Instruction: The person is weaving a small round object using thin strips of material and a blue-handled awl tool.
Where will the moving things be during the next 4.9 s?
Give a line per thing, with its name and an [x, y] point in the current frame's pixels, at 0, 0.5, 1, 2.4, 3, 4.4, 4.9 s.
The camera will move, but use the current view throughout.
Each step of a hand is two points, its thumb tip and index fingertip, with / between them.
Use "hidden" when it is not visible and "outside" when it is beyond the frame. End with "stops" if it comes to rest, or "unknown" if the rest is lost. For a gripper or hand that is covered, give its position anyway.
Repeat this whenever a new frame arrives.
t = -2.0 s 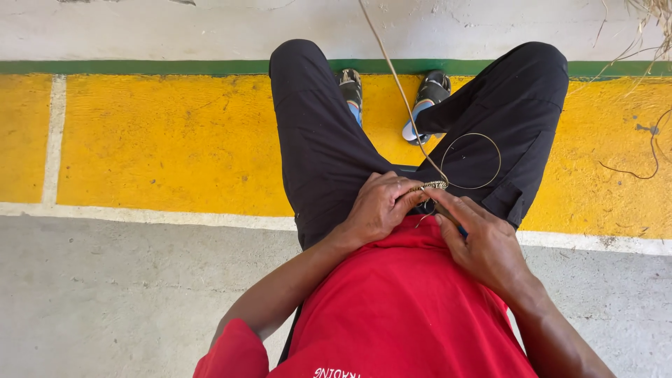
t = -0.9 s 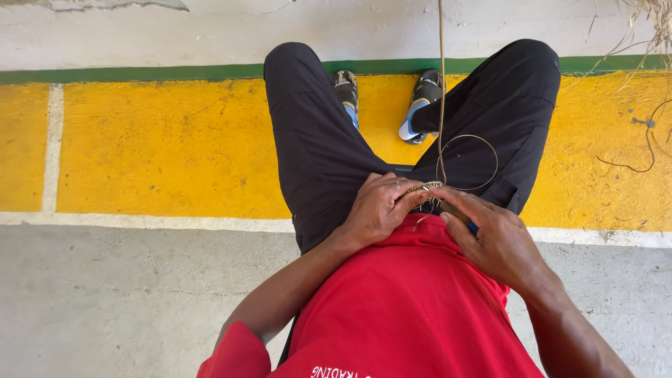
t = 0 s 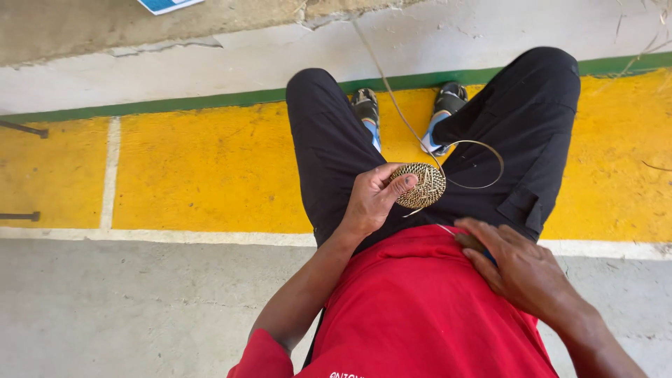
small round woven disc: [418, 186] [416, 188] [422, 202] [408, 195] [410, 215] [400, 228] [395, 226]
blue-handled awl: [481, 249] [479, 244] [454, 231] [473, 250] hidden [486, 227] [486, 227]
thin pale weaving strip: [487, 147] [489, 150] [484, 158] [467, 147] [463, 165] [433, 155] [445, 150]
left hand: [412, 179]/[417, 170] [410, 182]/[402, 168] [416, 198]/[405, 189] [402, 190]/[394, 178] [400, 207]/[397, 202] [401, 215]/[401, 214] [391, 210]/[401, 207]
right hand: [463, 250]/[460, 217] [464, 248]/[464, 222] [441, 238]/[441, 205] [459, 254]/[466, 238] [432, 216]/[429, 207] [417, 189]/[417, 203] [480, 188]/[473, 178]

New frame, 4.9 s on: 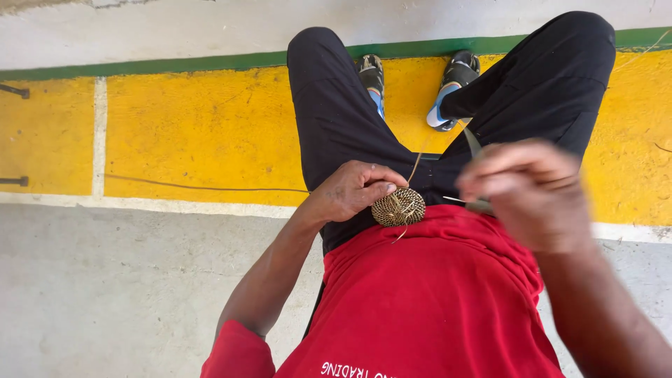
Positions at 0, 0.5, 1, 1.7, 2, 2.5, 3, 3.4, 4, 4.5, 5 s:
thin pale weaving strip: [462, 126] [451, 120] [455, 135] [443, 279] [421, 162] [414, 129] [443, 145] [431, 130] [426, 148] [411, 242] [396, 166]
left hand: [395, 189]/[405, 186] [394, 190]/[406, 186] [396, 194]/[407, 187] [395, 212]/[412, 204] [389, 200]/[406, 192] [400, 203]/[417, 199] [402, 195]/[410, 194] [400, 191]/[408, 191] [401, 191]/[410, 188] [402, 195]/[413, 189] [385, 195]/[396, 184]
right hand: [500, 170]/[492, 158] [439, 184]/[439, 176] [420, 192]/[427, 180] [416, 191]/[413, 187] [435, 137]/[428, 123] [410, 70]/[433, 87] [540, 126]/[526, 94] [422, 198]/[420, 191] [415, 202]/[412, 189] [418, 184]/[406, 175] [443, 143]/[441, 129]

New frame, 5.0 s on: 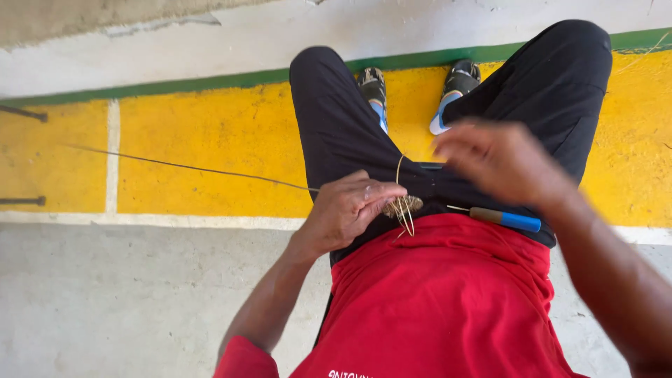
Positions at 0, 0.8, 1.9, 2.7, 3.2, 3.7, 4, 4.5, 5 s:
small round woven disc: [402, 206] [391, 224] [412, 205] stops
thin pale weaving strip: [400, 173] [423, 209] [433, 175] [429, 113] [421, 157] [435, 208] [463, 121] [456, 137] [444, 149]
left hand: [390, 202]/[401, 191] [388, 240]/[368, 236] [412, 202]/[415, 196] [412, 196]/[422, 190] [406, 188]/[415, 186] [408, 188]/[417, 185] stops
right hand: [446, 149]/[443, 136] [411, 240]/[415, 228] [429, 181]/[439, 192] [442, 21]/[466, 46] [457, 189]/[448, 171] [433, 176]/[431, 167] [533, 110]/[524, 93] [430, 196]/[430, 188] [423, 195]/[423, 185]

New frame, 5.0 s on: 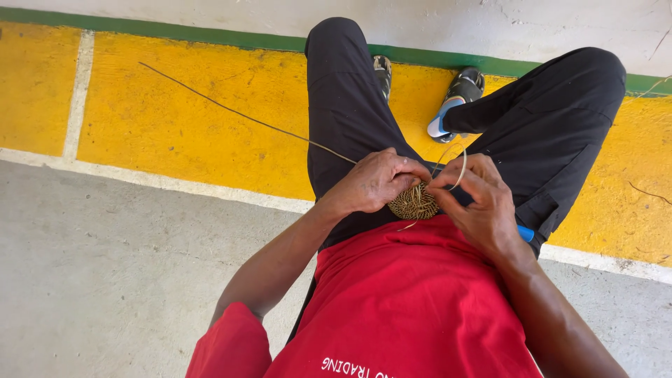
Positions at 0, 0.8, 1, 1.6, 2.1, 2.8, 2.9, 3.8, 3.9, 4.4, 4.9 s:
thin pale weaving strip: [462, 147] [441, 151] [445, 170] [450, 137] [473, 118] [476, 138] [476, 136] [439, 224] [436, 228] [445, 172] [442, 140]
right hand: [430, 190]/[433, 180] [490, 110]/[487, 106] [443, 160]/[442, 156] [472, 94]/[482, 112] [459, 184]/[464, 168] [445, 186]/[444, 181] [446, 187]/[444, 181] [439, 178]/[433, 168] [438, 176]/[435, 168] [437, 162]/[432, 156] [458, 93]/[472, 109]

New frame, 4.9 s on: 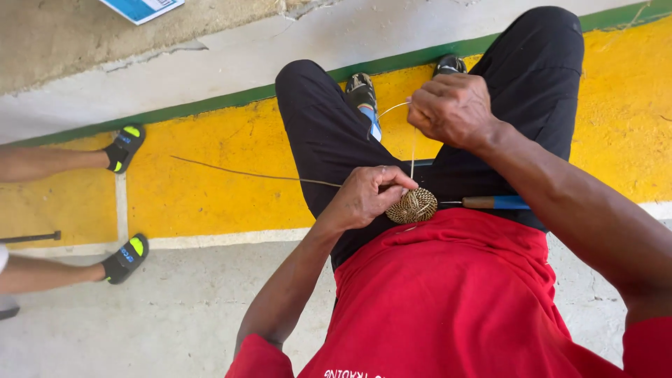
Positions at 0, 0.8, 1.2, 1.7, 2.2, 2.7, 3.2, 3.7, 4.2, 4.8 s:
small round woven disc: [412, 205] [408, 208] [409, 207] [410, 206] [409, 210] [413, 210] [404, 211] [397, 211] stops
thin pale weaving strip: [413, 147] [430, 146] [431, 145] [430, 200] [411, 174] [410, 153] [441, 176] [437, 188] [440, 169] [437, 181]
left hand: [403, 191]/[412, 187] [400, 189]/[408, 182] [400, 190]/[408, 183] [404, 192]/[411, 184] [402, 196]/[409, 187] [406, 197]/[413, 190] [396, 212]/[401, 196] [363, 229]/[359, 221] [367, 216]/[365, 213] [381, 223]/[367, 218]
right hand: [412, 102]/[431, 112] [422, 193]/[419, 186] [421, 189]/[419, 182] [425, 173]/[418, 166] [424, 167]/[415, 156] [404, 110]/[424, 118] [422, 209]/[425, 195] [415, 228]/[414, 217] [421, 224]/[411, 213] [423, 226]/[406, 214]

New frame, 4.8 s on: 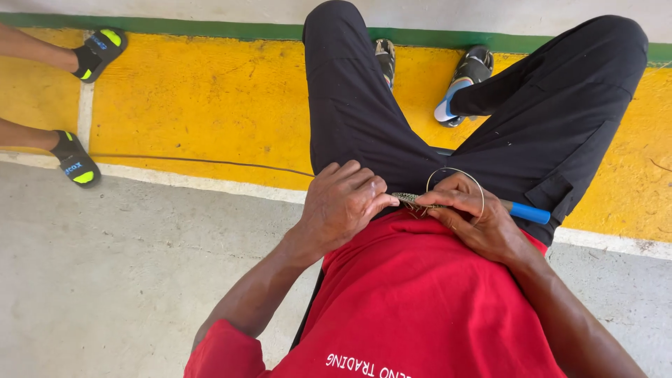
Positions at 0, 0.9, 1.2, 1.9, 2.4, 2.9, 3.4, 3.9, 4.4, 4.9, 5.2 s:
small round woven disc: [410, 198] [417, 195] [426, 195] stops
thin pale weaving strip: [462, 172] [478, 131] [433, 158] [470, 129] [466, 142] [443, 190] [444, 142] [434, 155] [452, 139] [458, 141] [453, 147]
left hand: [395, 205]/[380, 196] [420, 181]/[423, 176] [425, 182]/[424, 179] [422, 176]/[430, 172] [422, 176]/[433, 169] [422, 177]/[433, 167] [422, 178]/[432, 170] [423, 181]/[434, 173] [419, 174]/[428, 165] [419, 178]/[429, 172] [420, 177]/[430, 171]
right hand: [434, 215]/[420, 200] [438, 191]/[449, 169] [436, 168]/[435, 175] [458, 185]/[465, 172] [451, 181]/[453, 172] [444, 190]/[438, 180] [464, 119]/[461, 117] [440, 129]/[459, 144] [480, 106]/[472, 115] [445, 181]/[444, 172] [441, 182]/[441, 173]

